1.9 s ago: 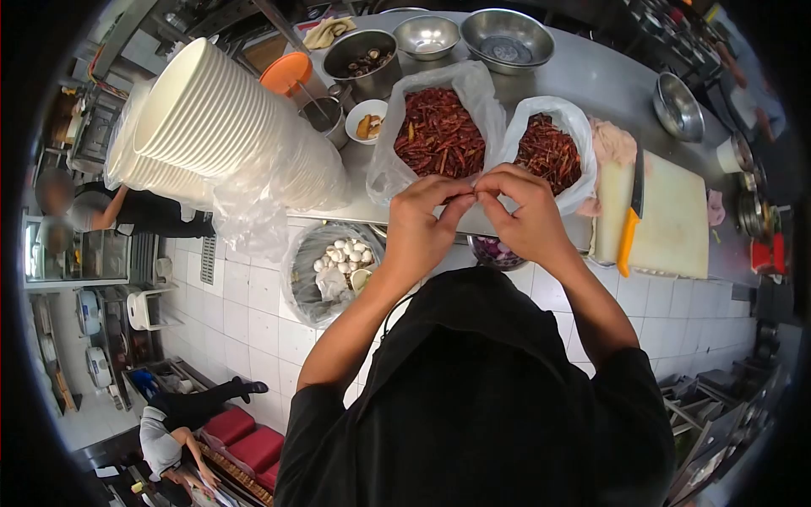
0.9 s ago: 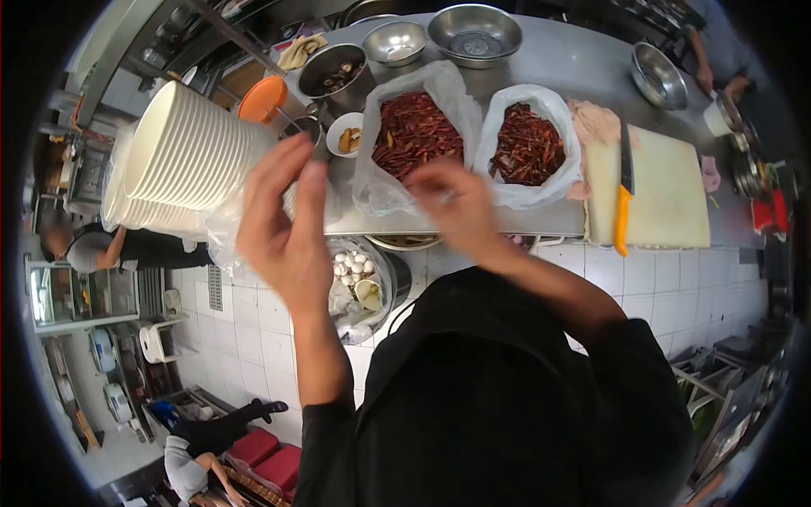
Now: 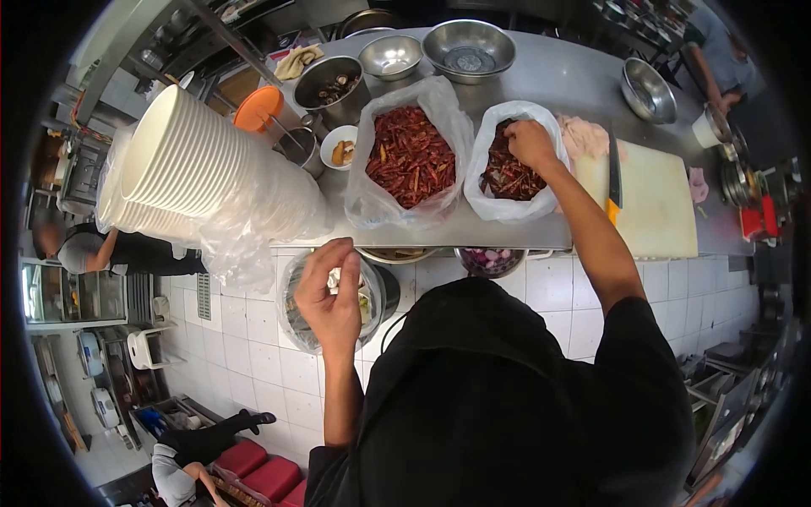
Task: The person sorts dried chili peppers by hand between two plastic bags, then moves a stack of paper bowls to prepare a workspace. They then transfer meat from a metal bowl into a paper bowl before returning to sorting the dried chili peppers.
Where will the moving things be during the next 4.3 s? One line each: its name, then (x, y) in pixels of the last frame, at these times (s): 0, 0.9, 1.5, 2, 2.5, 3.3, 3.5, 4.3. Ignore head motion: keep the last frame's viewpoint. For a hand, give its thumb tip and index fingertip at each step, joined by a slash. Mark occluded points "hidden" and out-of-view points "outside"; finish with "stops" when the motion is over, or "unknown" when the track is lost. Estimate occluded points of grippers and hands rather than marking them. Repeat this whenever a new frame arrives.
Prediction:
dried red chili pepper: hidden (497, 176) (475, 199) hidden hidden hidden hidden hidden
dried red chili pepper: hidden hidden hidden hidden hidden hidden (544, 159) (466, 170)
left hand: (353, 258)/(349, 247) (483, 195)/(490, 182) (470, 205)/(469, 197) (419, 165)/(412, 145) (312, 201)/(302, 184) (363, 258)/(359, 246) (370, 255)/(366, 243) (457, 179)/(457, 166)
right hand: (514, 138)/(508, 132) (518, 179)/(508, 172) (480, 200)/(473, 197) (513, 171)/(508, 164) (363, 298)/(351, 291) (546, 164)/(539, 158) (552, 160)/(547, 156) (479, 168)/(475, 165)

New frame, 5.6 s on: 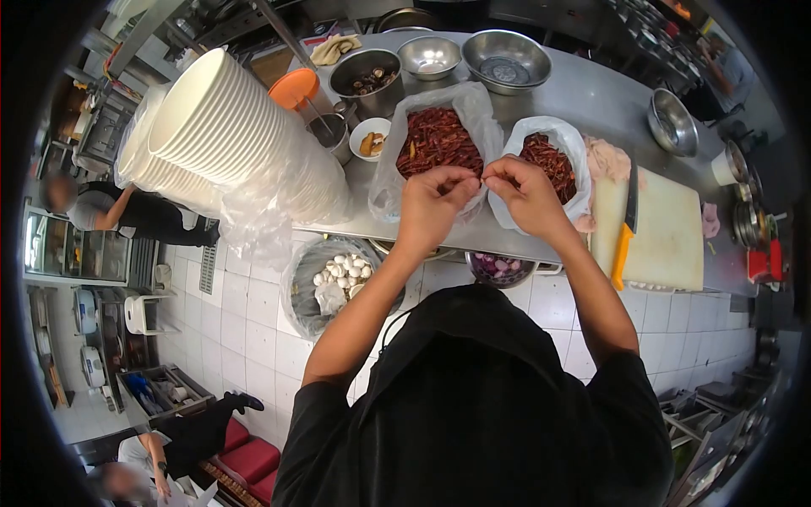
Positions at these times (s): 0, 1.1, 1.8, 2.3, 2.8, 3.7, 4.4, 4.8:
dried red chili pepper: hidden hidden hidden hidden (553, 161) (484, 205) hidden hidden
left hand: (473, 185)/(470, 180) (287, 220)/(279, 209) (334, 265)/(333, 259) (410, 236)/(407, 226) (488, 206)/(486, 189) (475, 211)/(476, 203) (430, 161)/(435, 145) (345, 213)/(341, 197)
right hand: (490, 181)/(488, 177) (427, 177)/(423, 170) (518, 194)/(512, 188) (552, 177)/(542, 170) (562, 162)/(556, 157) (491, 208)/(488, 206) (493, 222)/(489, 218) (382, 283)/(384, 282)

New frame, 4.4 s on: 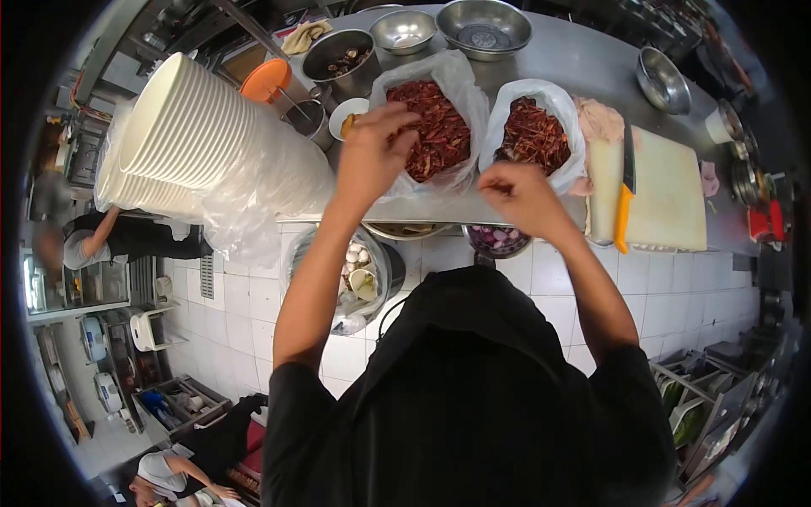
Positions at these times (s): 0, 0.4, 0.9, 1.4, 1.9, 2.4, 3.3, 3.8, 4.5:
dried red chili pepper: hidden hidden hidden (543, 119) (484, 151) (464, 167) hidden hidden hidden
left hand: (412, 135)/(416, 118) (327, 200)/(320, 184) (355, 234)/(353, 226) (438, 192)/(433, 174) (473, 159)/(472, 135) (455, 178)/(457, 162) (396, 142)/(387, 122) (307, 226)/(300, 216) (388, 217)/(383, 205)
right hand: (486, 192)/(482, 189) (377, 268)/(379, 266) (548, 136)/(537, 126) (543, 119)/(541, 119) (501, 149)/(497, 146) (479, 172)/(475, 160) (465, 193)/(461, 187) (389, 246)/(392, 246) (554, 132)/(551, 128)

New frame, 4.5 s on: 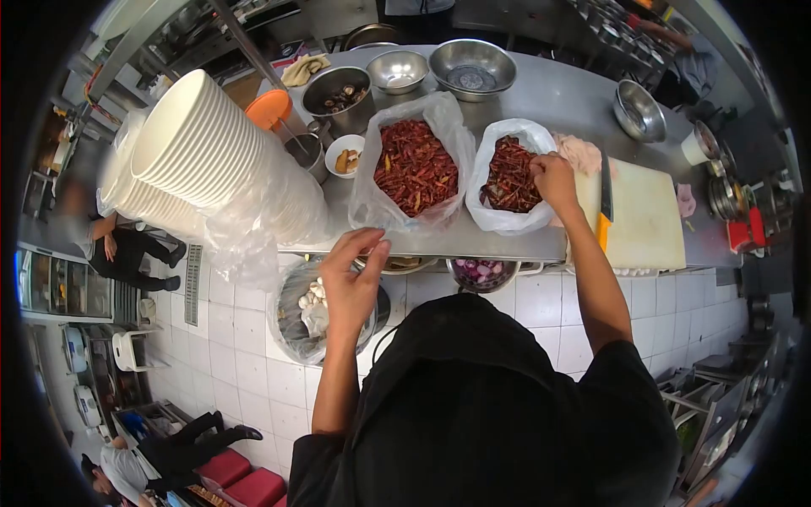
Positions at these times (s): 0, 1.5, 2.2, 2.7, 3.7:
left hand: (385, 246)/(380, 234) (431, 169)/(433, 154) (309, 265)/(306, 257) (350, 263)/(347, 253) (461, 212)/(462, 200)
right hand: (535, 168)/(533, 165) (505, 175)/(500, 170) (465, 202)/(460, 197) (517, 161)/(511, 154) (485, 213)/(477, 204)

